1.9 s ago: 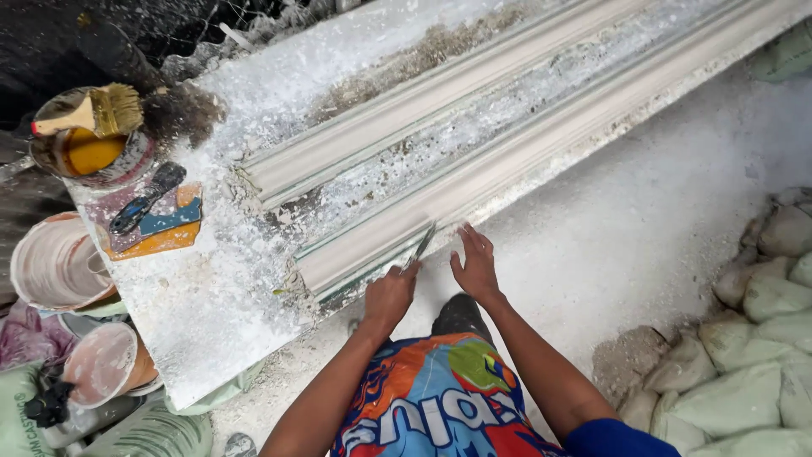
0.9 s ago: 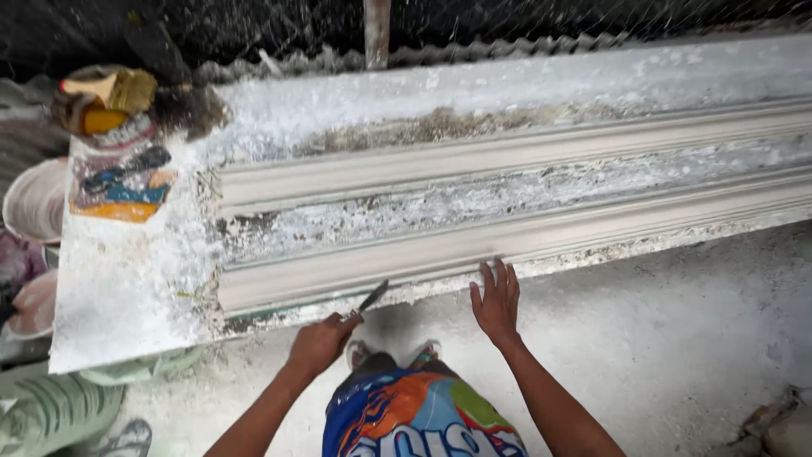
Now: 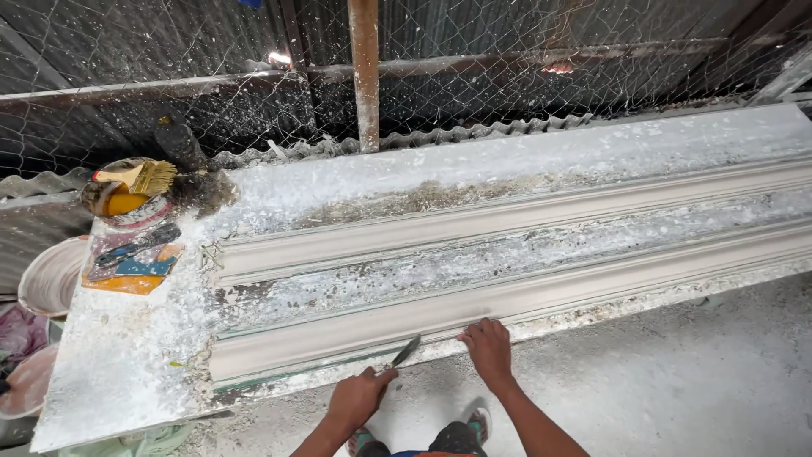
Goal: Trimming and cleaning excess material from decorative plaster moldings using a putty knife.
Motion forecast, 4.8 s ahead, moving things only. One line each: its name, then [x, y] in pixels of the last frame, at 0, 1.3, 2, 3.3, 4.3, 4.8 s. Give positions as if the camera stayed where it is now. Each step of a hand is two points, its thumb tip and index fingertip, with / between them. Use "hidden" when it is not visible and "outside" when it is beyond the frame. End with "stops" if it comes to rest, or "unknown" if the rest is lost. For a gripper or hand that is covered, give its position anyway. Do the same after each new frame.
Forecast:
narrow metal putty knife: [403, 353] [463, 347] [490, 337] [518, 308] [572, 288] [584, 285]
left hand: [386, 384]/[395, 371] [447, 379]/[456, 367] [473, 366]/[485, 355] [503, 333]/[514, 328] [565, 311]/[565, 305] [572, 310]/[581, 301]
right hand: [460, 336]/[470, 335] [499, 333]/[505, 329] [501, 332]/[504, 327] [544, 303]/[546, 299] [596, 282]/[600, 277] [610, 277]/[614, 273]

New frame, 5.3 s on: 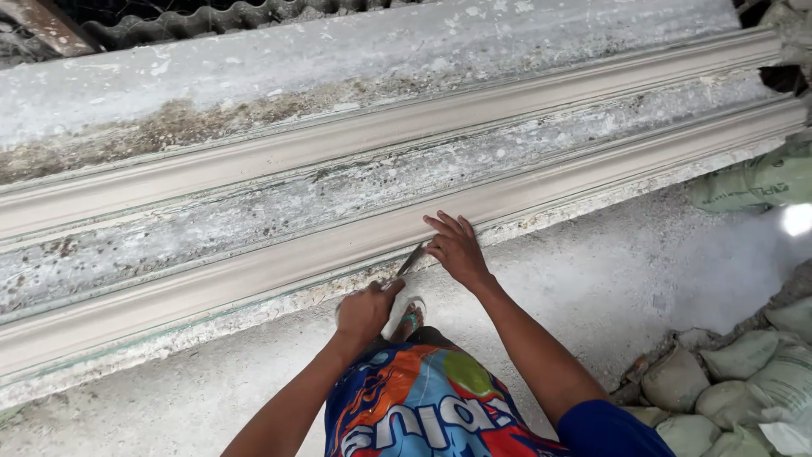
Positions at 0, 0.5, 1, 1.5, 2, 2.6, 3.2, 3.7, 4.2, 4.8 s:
narrow metal putty knife: [409, 261] [409, 262] [443, 252] [460, 241] [468, 236] [487, 226] [517, 206] [542, 195] stops
left hand: [384, 299]/[404, 283] [385, 301]/[403, 281] [422, 282]/[438, 272] [437, 272]/[453, 260] [455, 267]/[466, 254] [466, 258]/[482, 243] [498, 233]/[511, 227] [527, 227]/[536, 212] [528, 220]/[538, 213] [541, 223]/[530, 225]
right hand: [425, 254]/[432, 250] [444, 246]/[449, 242] [454, 247]/[460, 245] [484, 232]/[489, 226] [500, 222]/[505, 219] [507, 218]/[512, 215] [538, 199]/[543, 193] [555, 189]/[558, 185] [563, 184]/[568, 181] [573, 185]/[577, 182]

